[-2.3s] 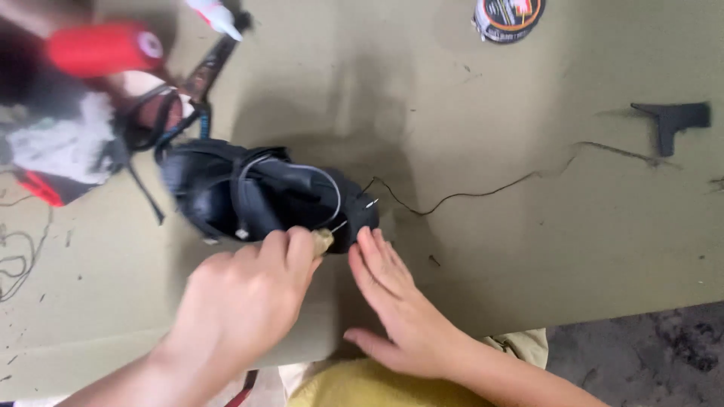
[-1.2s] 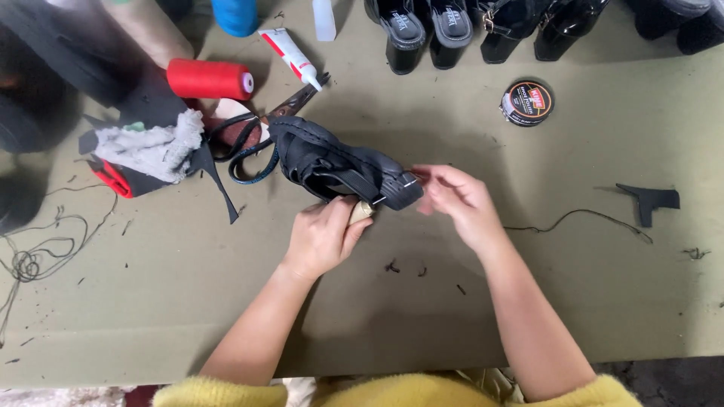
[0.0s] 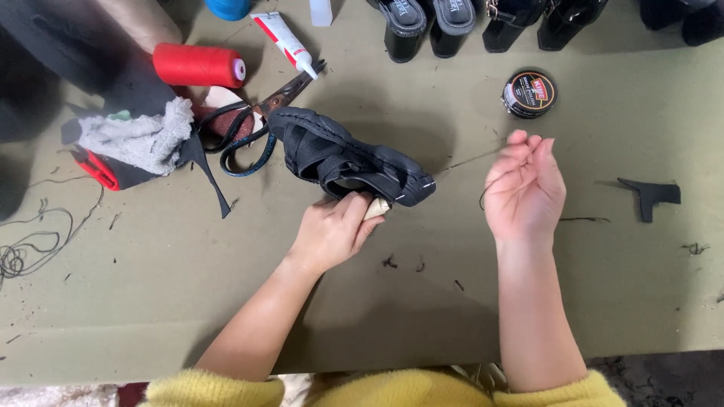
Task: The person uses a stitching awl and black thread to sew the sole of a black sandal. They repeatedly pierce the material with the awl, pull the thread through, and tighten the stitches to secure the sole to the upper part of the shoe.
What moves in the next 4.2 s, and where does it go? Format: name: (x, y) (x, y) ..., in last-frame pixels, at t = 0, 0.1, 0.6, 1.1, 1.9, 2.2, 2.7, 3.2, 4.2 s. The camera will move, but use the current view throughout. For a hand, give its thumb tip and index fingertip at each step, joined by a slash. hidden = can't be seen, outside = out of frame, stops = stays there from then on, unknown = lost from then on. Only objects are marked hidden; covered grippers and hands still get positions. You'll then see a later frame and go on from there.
black sandal: (348, 162) (350, 162) (346, 160) (344, 158) (345, 157) (344, 156) (345, 156) (342, 156) (379, 170)
wooden-handled stitching awl: (377, 208) (378, 209) (374, 208) (372, 206) (374, 207) (373, 206) (373, 206) (372, 206) (425, 192)
black sewing thread: (486, 187) (484, 187) (531, 221) (526, 219) (526, 220) (527, 220) (525, 222) (524, 223) hidden
left hand: (381, 219)/(368, 205) (382, 219)/(369, 205) (378, 221)/(367, 206) (378, 219)/(365, 204) (377, 219)/(368, 207) (376, 217)/(368, 207) (376, 219)/(368, 207) (369, 211)/(369, 203) (428, 206)/(414, 193)
right hand: (543, 144)/(531, 137) (534, 144)/(521, 138) (449, 174)/(447, 167) (435, 185)/(455, 168) (435, 186)/(447, 180) (436, 187)/(444, 182) (429, 193)/(432, 189) (431, 189)/(432, 184) (451, 166)/(480, 133)

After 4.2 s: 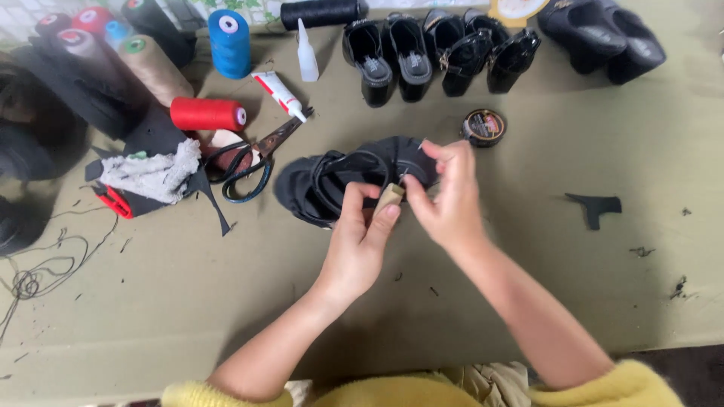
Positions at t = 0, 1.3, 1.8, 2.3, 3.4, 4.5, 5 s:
black sandal: (353, 181) (345, 194) (341, 199) (342, 193) (344, 193) (330, 200) (330, 200)
wooden-handled stitching awl: (391, 197) (385, 206) (386, 216) (387, 210) (389, 211) (381, 220) (379, 222)
black sewing thread: hidden (482, 200) (429, 217) (482, 201) stops
left hand: (393, 207)/(383, 199) (383, 208)/(370, 208) (382, 217)/(374, 219) (384, 209)/(375, 211) (394, 217)/(374, 196) (384, 232)/(366, 204) (370, 222)/(374, 221)
right hand: (410, 175)/(428, 148) (399, 195)/(417, 167) (427, 185)/(429, 174) (416, 207)/(415, 181) (403, 194)/(415, 183) (392, 196)/(400, 182) (391, 197)/(400, 180)

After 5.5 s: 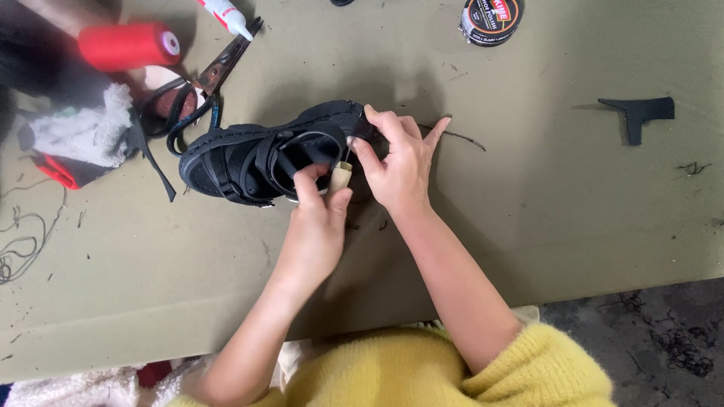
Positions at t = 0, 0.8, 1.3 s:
left hand: (345, 190)/(327, 172) (335, 189)/(327, 180) (345, 202)/(324, 187)

